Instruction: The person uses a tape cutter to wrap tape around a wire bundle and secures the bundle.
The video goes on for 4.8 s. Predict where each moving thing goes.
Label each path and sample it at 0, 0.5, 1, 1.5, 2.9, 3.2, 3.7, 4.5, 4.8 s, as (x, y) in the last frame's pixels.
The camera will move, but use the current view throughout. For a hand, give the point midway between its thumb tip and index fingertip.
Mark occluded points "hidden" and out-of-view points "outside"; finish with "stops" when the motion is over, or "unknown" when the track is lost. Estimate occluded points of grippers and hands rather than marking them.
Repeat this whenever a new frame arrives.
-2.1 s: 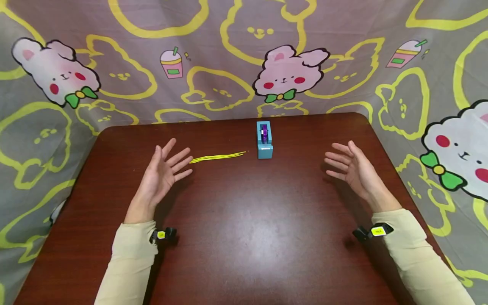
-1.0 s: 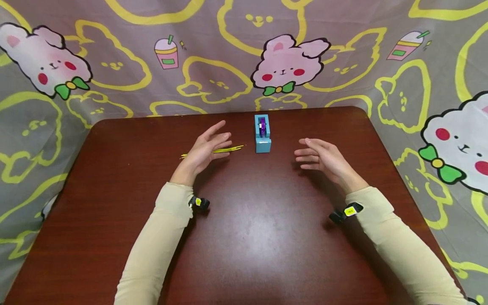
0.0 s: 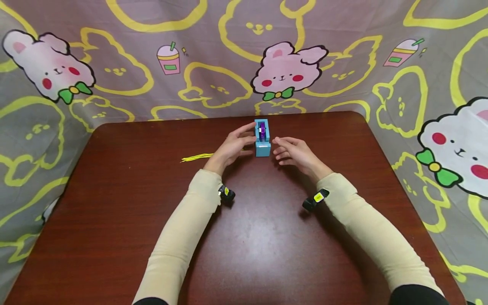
right hand: (274, 140) (268, 141) (266, 141) (264, 142) (263, 136) (264, 140) (264, 142) stops

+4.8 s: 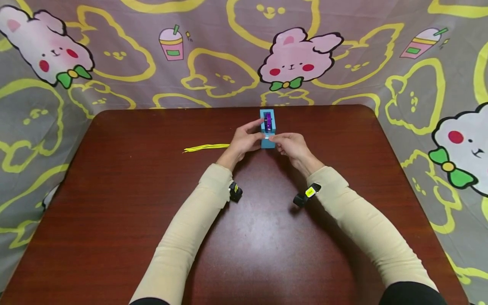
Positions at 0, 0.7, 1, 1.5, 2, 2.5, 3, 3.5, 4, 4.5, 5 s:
strip of clear tape: (269, 136) (270, 137) (270, 138) (270, 141) (270, 143) (270, 144) (271, 146) (272, 147) (272, 149) stops
right hand: (270, 139) (271, 142) (271, 144) (271, 147) (270, 151) (270, 153) (271, 156) (272, 159) (272, 162) (272, 165) (272, 168)

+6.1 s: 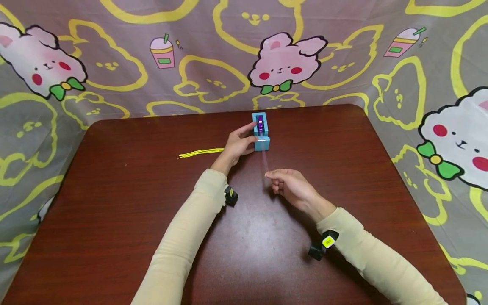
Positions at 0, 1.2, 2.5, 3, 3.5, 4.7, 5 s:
strip of clear tape: (265, 157) (265, 159) (266, 163) (265, 165) stops
right hand: (266, 176) (267, 180) (268, 189) (268, 193) (268, 197) stops

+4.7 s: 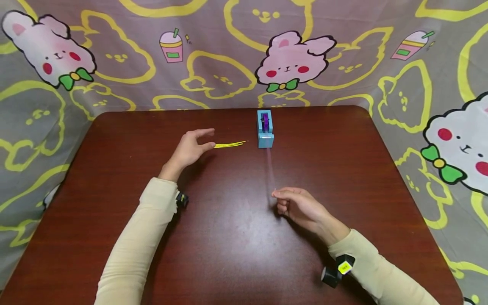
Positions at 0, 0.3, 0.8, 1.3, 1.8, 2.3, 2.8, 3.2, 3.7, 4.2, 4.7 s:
left hand: (215, 137) (206, 142) (203, 144) stops

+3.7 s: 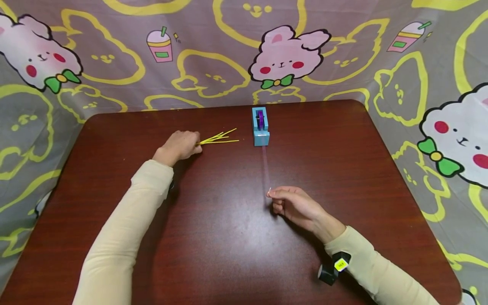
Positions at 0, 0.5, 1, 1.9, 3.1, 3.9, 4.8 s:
yellow wire bundle: (207, 141) (208, 142) (207, 143) (218, 152) (262, 170) (276, 178) (280, 182)
left hand: (196, 148) (195, 149) (196, 146) (204, 158) (247, 173) (258, 183) (260, 188)

